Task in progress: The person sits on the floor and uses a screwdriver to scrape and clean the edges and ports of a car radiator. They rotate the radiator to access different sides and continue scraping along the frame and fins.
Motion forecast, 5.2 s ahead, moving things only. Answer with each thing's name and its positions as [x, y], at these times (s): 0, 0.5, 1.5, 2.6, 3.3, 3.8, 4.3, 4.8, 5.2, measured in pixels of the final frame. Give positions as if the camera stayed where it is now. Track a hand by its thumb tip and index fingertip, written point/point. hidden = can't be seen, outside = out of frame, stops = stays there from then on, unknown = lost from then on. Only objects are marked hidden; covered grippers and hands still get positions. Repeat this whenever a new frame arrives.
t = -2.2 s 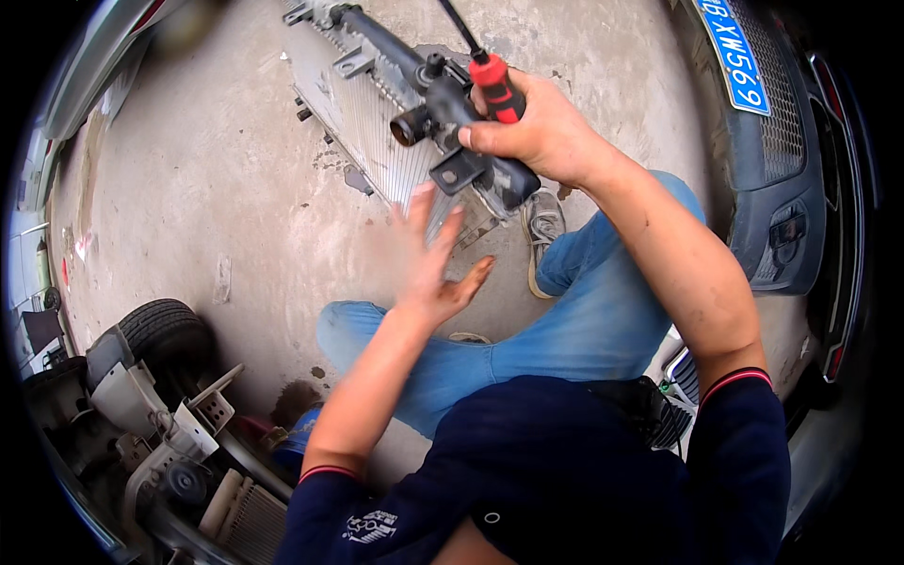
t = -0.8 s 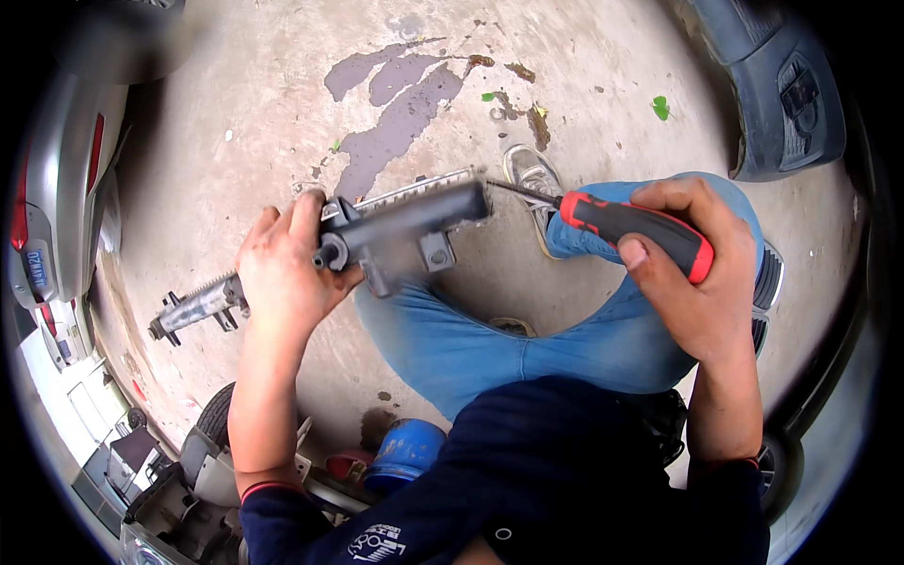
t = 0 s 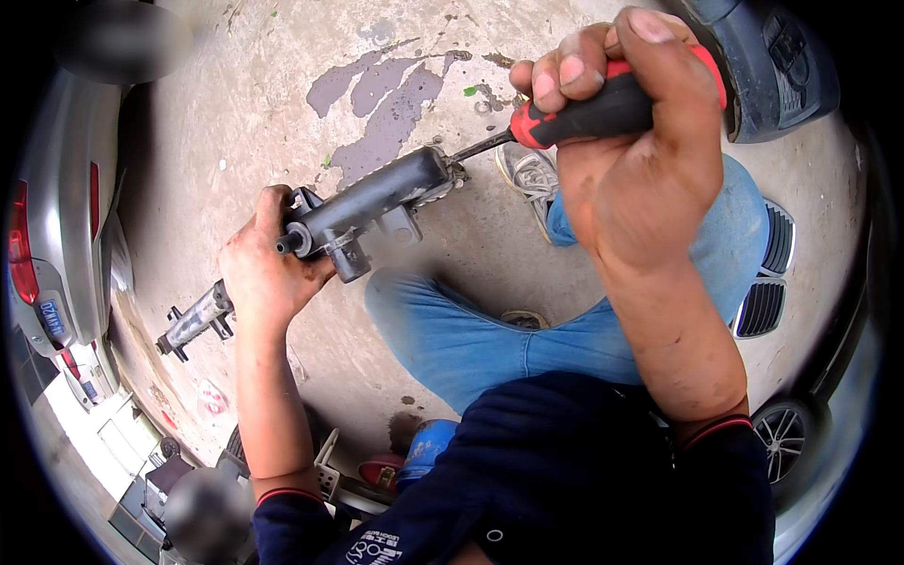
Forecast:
car radiator: [322, 237] [323, 238] [320, 231] [320, 221] [406, 194] [319, 228] [196, 312] [310, 239] [313, 273]
red and black screwdriver: [579, 116] [506, 108] [605, 123] [518, 58] [251, 327] [575, 131] [295, 251] [580, 112] [515, 134]
left hand: [314, 251]/[289, 194] [320, 248]/[287, 191] [308, 244]/[282, 190] [307, 235]/[278, 177] [320, 252]/[285, 196] [318, 243]/[286, 187] [318, 233]/[285, 201] [329, 253]/[293, 180] [312, 298]/[288, 268]
right hand: [652, 98]/[618, 55] [469, 47]/[485, 57] [770, 98]/[680, 71] outside [221, 341]/[253, 294] [761, 33]/[667, 53] [272, 253]/[307, 228] outside/[583, 30] [447, 98]/[483, 113]

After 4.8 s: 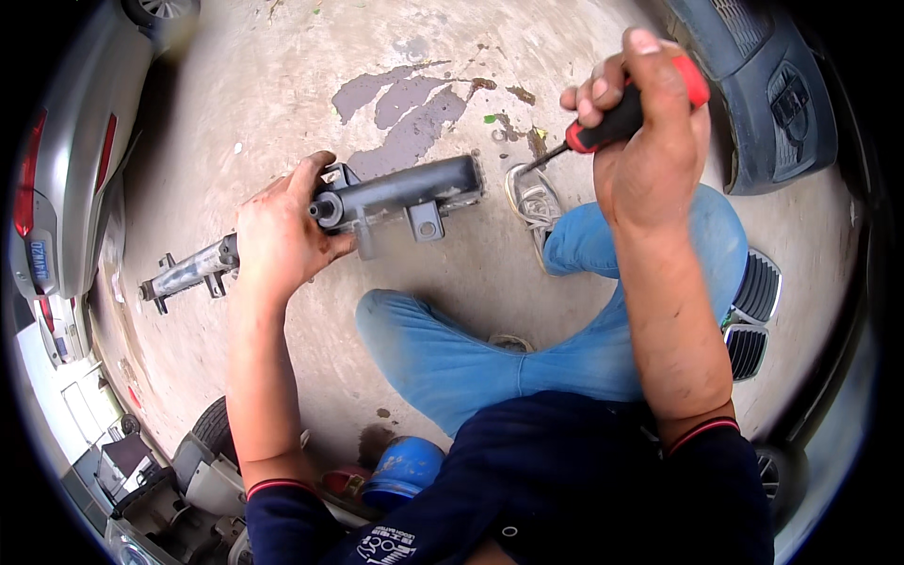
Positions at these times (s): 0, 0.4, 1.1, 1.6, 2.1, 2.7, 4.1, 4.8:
car radiator: [332, 219] [326, 254] [267, 167] [285, 221] [266, 229] [301, 212] [303, 196] [302, 198]
red and black screwdriver: [607, 124] [548, 143] [515, 105] [498, 114] [461, 110] [422, 19] [357, 1] [357, 1]
left hand: [346, 237]/[329, 158] [321, 278]/[302, 245] [91, 199]/[104, 185] [176, 313]/[190, 306] [295, 247]/[230, 191] [284, 234]/[270, 187] [277, 218]/[256, 171] [278, 214]/[254, 168]
right hand: [628, 36]/[616, 65] [499, 103]/[523, 123] [486, 39]/[509, 44] [501, 36]/[503, 50] [465, 33]/[462, 56] unknown

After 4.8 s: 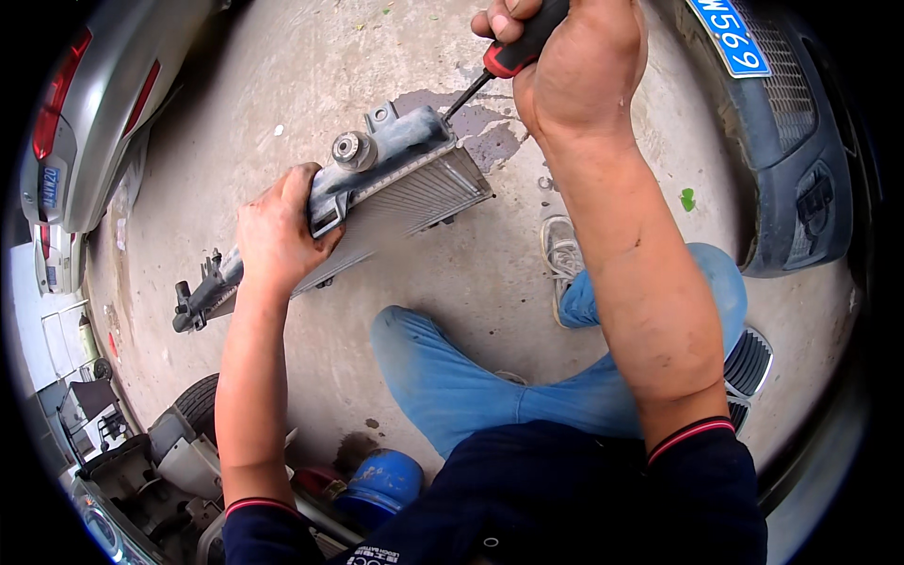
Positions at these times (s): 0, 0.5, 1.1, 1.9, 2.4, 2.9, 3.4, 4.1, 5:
car radiator: [360, 212] [359, 215] [344, 252] [353, 226] [324, 238] [319, 245] [316, 240] [324, 284] [282, 272]
red and black screwdriver: [511, 51] [473, 67] [270, 146] [526, 82] [474, 54] [422, 108] [413, 102] [447, 148] [430, 95]
left hand: [330, 222]/[317, 169] [333, 226]/[320, 174] [333, 227]/[319, 187] [334, 224]/[324, 174] [286, 241]/[287, 188] [303, 256]/[284, 231] [296, 241]/[274, 214] [320, 286]/[283, 242] [266, 180]/[281, 193]
right hand: outside outside [263, 160]/[293, 136] [459, 94]/[479, 70] [413, 141]/[399, 103] [456, 166]/[416, 118] [436, 162]/[409, 105] [472, 201]/[425, 146] [468, 138]/[416, 92]

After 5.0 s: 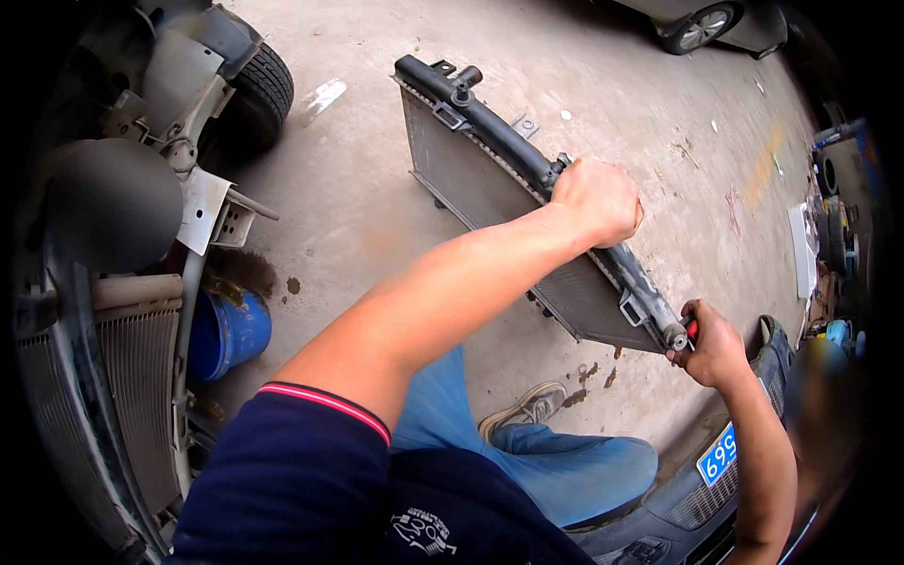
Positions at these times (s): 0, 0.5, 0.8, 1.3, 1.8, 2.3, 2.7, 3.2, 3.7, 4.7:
car radiator: [516, 198] [557, 245] [551, 268] [610, 277] [608, 248] [598, 224] [578, 235] [575, 223] [572, 232] [580, 226]
red and black screwdriver: [692, 331] [690, 328] [666, 353] [670, 378] [646, 406] [663, 396] [666, 416] [724, 377] [692, 384] [703, 377]
left hand: [633, 207]/[609, 209] [638, 188]/[616, 187] [606, 222]/[585, 219] [592, 215]/[572, 211] [597, 207]/[581, 205] [622, 201]/[580, 236] [576, 250]/[563, 255] [585, 265]/[541, 253] [597, 265]/[549, 254] [608, 251]/[566, 249]
right hand: [673, 360]/[690, 317] [675, 344]/[696, 306] [641, 385]/[660, 335] [644, 385]/[665, 339] [657, 342]/[634, 360] [668, 337]/[644, 353] [655, 354]/[624, 382] [663, 380]/[670, 356] [658, 390]/[676, 357] [659, 387]/[689, 347]

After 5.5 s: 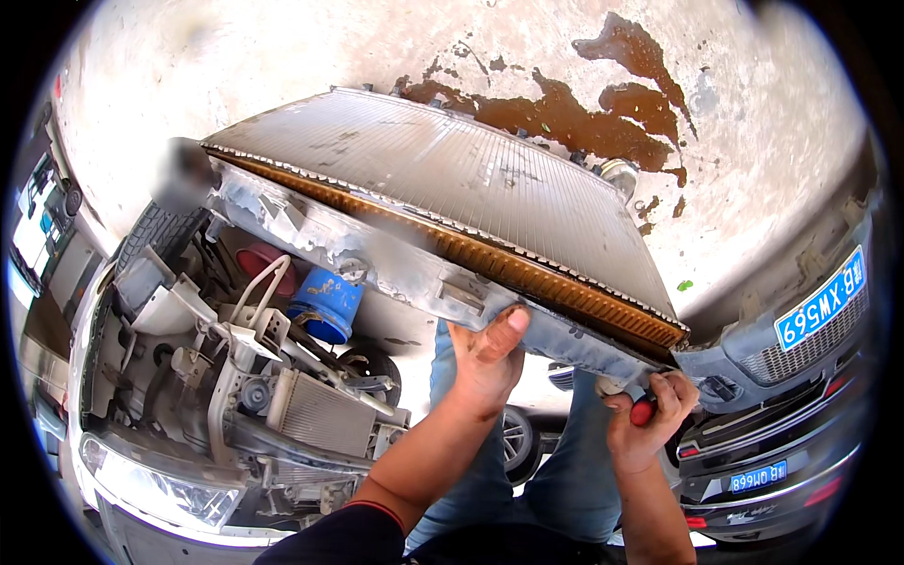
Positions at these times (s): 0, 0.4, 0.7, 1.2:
car radiator: [445, 205] [437, 217] [436, 208] [426, 199]
red and black screwdriver: [643, 411] [651, 397] [672, 368] [700, 342]
left hand: [520, 314]/[486, 255] [514, 293]/[489, 244] [240, 218]/[295, 196] [237, 154]/[253, 151]
right hand: [612, 391]/[653, 375] [617, 381]/[658, 354] [631, 369]/[669, 327] [657, 342]/[690, 283]

